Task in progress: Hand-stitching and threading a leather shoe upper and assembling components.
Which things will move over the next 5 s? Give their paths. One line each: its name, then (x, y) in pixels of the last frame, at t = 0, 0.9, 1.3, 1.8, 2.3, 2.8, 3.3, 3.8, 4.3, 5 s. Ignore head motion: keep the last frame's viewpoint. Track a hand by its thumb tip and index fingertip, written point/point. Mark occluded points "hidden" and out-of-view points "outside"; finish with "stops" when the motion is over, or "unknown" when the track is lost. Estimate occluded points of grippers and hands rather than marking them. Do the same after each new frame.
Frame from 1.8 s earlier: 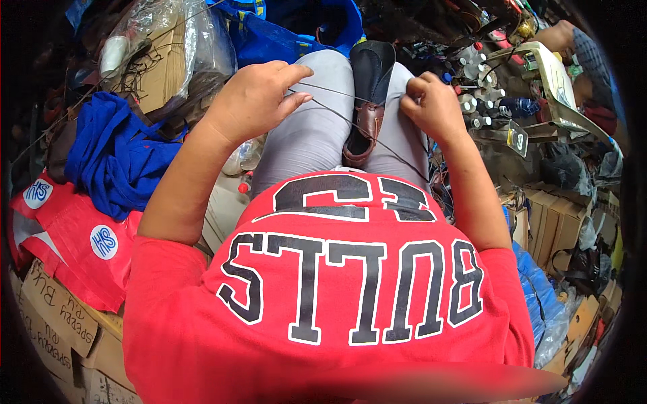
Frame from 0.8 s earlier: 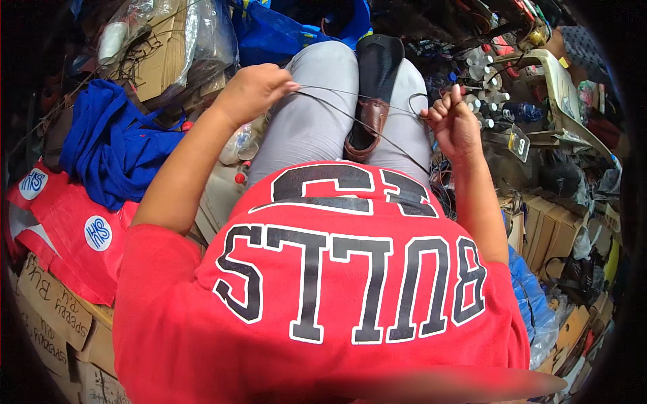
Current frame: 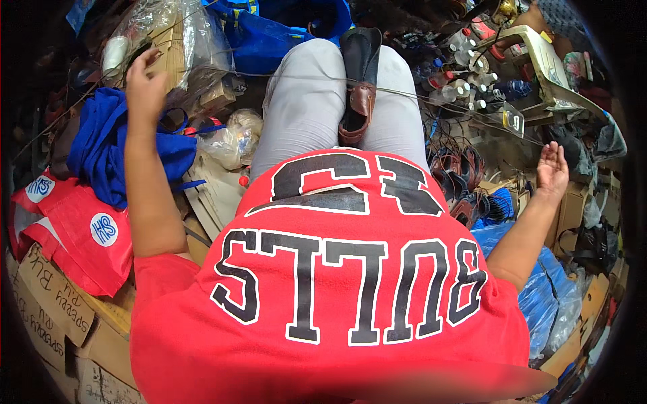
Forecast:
long dark stitching cord: (329, 79) (399, 93) (397, 111) (391, 71) (396, 100) (394, 99) (379, 134) (390, 95) stops
metal stitching awl: hidden hidden hidden hidden hidden hidden hidden (394, 88) (379, 85) (380, 81)
left hand: (161, 66)/(156, 47) (242, 147)/(254, 134) (589, 122)/(573, 111) (340, 69)/(335, 77) (352, 89)/(345, 82) (338, 132)/(334, 118) (360, 90)/(364, 88) (345, 65)/(359, 46) (361, 73)/(370, 59) (360, 74)/(381, 77)

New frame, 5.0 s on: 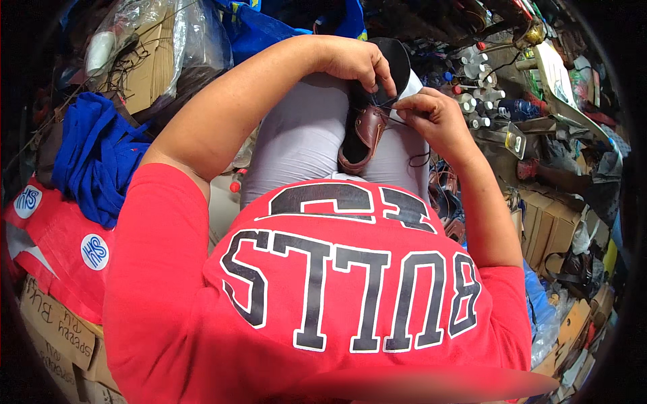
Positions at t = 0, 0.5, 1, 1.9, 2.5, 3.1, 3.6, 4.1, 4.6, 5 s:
long dark stitching cord: (397, 120) (403, 125) (395, 123) (417, 156) (403, 128) (402, 126) (396, 122) (391, 118) (325, 85) (324, 84)
left hand: (369, 94)/(390, 98) (374, 93)/(393, 98) (378, 102)/(387, 96) (384, 97)/(396, 90) (369, 130)/(365, 105) (367, 125)/(370, 111) (368, 122)/(371, 109) (371, 123)/(374, 108) (295, 56)/(307, 48) (314, 111)/(327, 105)
right hand: (404, 116)/(398, 106) (412, 112)/(401, 106) (410, 122)/(403, 116) (408, 120)/(396, 111) (407, 122)/(393, 110) (408, 119)/(391, 110) (407, 120)/(391, 106) (399, 118)/(390, 107) (397, 136)/(383, 117) (394, 138)/(379, 116)

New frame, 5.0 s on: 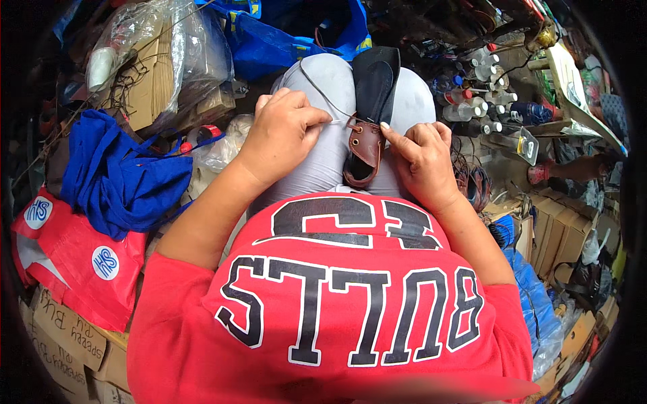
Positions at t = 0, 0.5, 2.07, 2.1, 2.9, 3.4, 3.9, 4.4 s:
long dark stitching cord: (326, 98) (349, 94) (367, 116) (367, 116) (368, 114) (353, 119) (353, 102) (366, 121)
left hand: (315, 126)/(328, 119) (344, 118)/(358, 115) (349, 120)/(359, 111) (350, 120)/(360, 110) (352, 112)/(357, 105) (330, 120)/(338, 116) (334, 116)/(358, 114) (347, 115)/(367, 115)
right hand: (399, 151)/(383, 129) (420, 140)/(392, 127) (398, 139)/(390, 121) (398, 139)/(390, 121) (399, 136)/(391, 120) (403, 140)/(392, 128) (416, 136)/(393, 124) (421, 135)/(392, 122)

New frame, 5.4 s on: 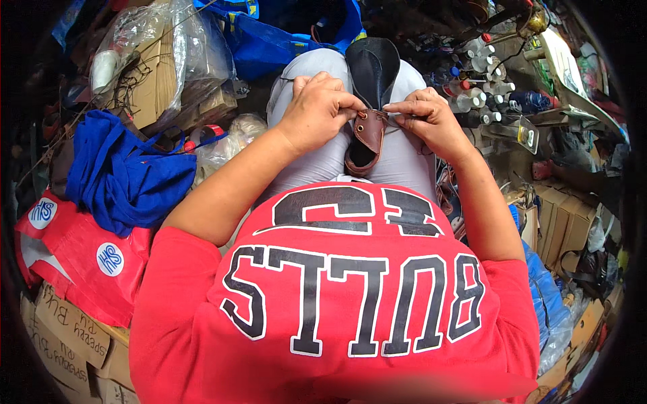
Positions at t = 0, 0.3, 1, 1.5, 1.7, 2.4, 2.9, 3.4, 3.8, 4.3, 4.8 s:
brown and black leather shoe upper: (371, 112) (371, 112) (368, 110) (369, 111) (366, 139) (367, 109) (370, 110) (369, 110) stops
long dark stitching cord: (366, 109) (368, 110) (371, 104) (369, 106) (294, 84) (375, 97) (376, 108) (375, 108) (392, 112) (409, 122) (409, 92)
left hand: (351, 113)/(362, 111) (349, 111)/(363, 108) (353, 111)/(359, 102) (361, 110)/(352, 108) (388, 109)/(387, 102) (350, 114)/(360, 105) (360, 110)/(369, 105) (355, 108)/(360, 104) (339, 104)/(344, 106) (347, 106)/(358, 107) (346, 105)/(354, 107)
right hand: (400, 121)/(388, 109) (403, 126)/(390, 108) (390, 121)/(386, 104) (395, 122)/(385, 107) (394, 122)/(384, 105) (389, 121)/(385, 105) (386, 119)/(390, 112) (385, 116)/(392, 111) (409, 117)/(413, 116) (434, 123)/(435, 117) (436, 83)/(439, 79)

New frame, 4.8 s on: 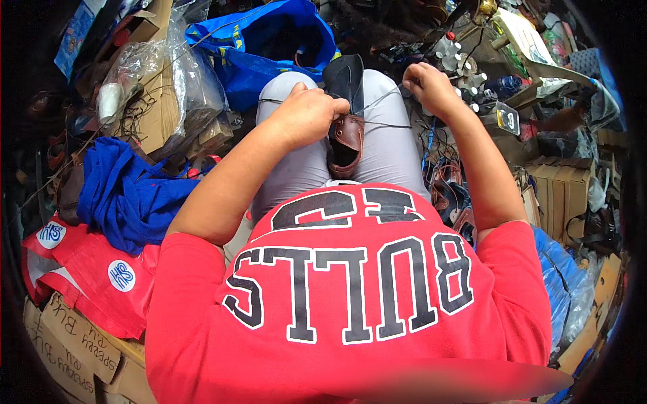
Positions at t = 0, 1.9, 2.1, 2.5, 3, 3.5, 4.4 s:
long dark stitching cord: (384, 97) (326, 94) (343, 120) (378, 115) (321, 106) (394, 124) (318, 159)
right hand: (406, 84)/(408, 80) (562, 183)/(561, 177) (543, 186)/(545, 172) (386, 120)/(387, 108) (482, 124)/(483, 131) (426, 116)/(421, 107) (389, 120)/(385, 114)

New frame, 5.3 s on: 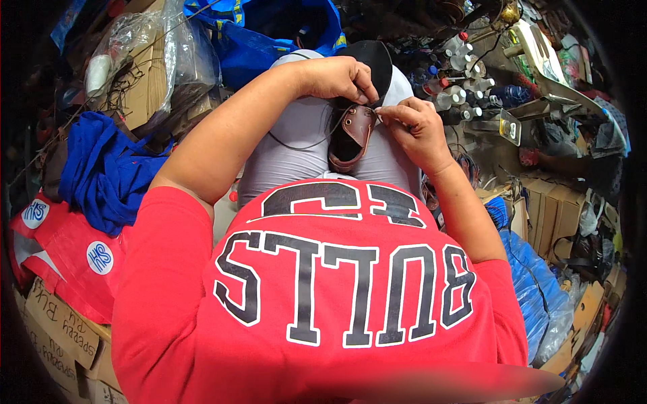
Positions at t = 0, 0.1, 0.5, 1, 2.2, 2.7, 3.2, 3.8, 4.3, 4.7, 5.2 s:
long dark stitching cord: (308, 147) (308, 147) (381, 119) (309, 135) (321, 97) (387, 128) stops
metal stitching awl: (377, 112) (377, 112) hidden hidden hidden hidden hidden hidden (419, 121) (379, 116) (377, 118)
left hand: (363, 105)/(372, 103) (362, 105)/(373, 104) (357, 105)/(374, 105) (361, 95)/(376, 87) (246, 43)/(243, 73) (230, 60)/(231, 65) (359, 157)/(364, 111) (369, 102)/(380, 80) (380, 106)/(389, 83) (368, 102)/(381, 95) (369, 104)/(383, 97)
right hand: (389, 123)/(382, 114) (391, 123)/(381, 113) (396, 117)/(383, 114) (381, 109)/(378, 105) (456, 94)/(454, 118) (466, 136)/(468, 121) (377, 94)/(394, 78) (380, 100)/(399, 97) (423, 133)/(437, 139) (398, 128)/(389, 118) (393, 127)/(387, 118)

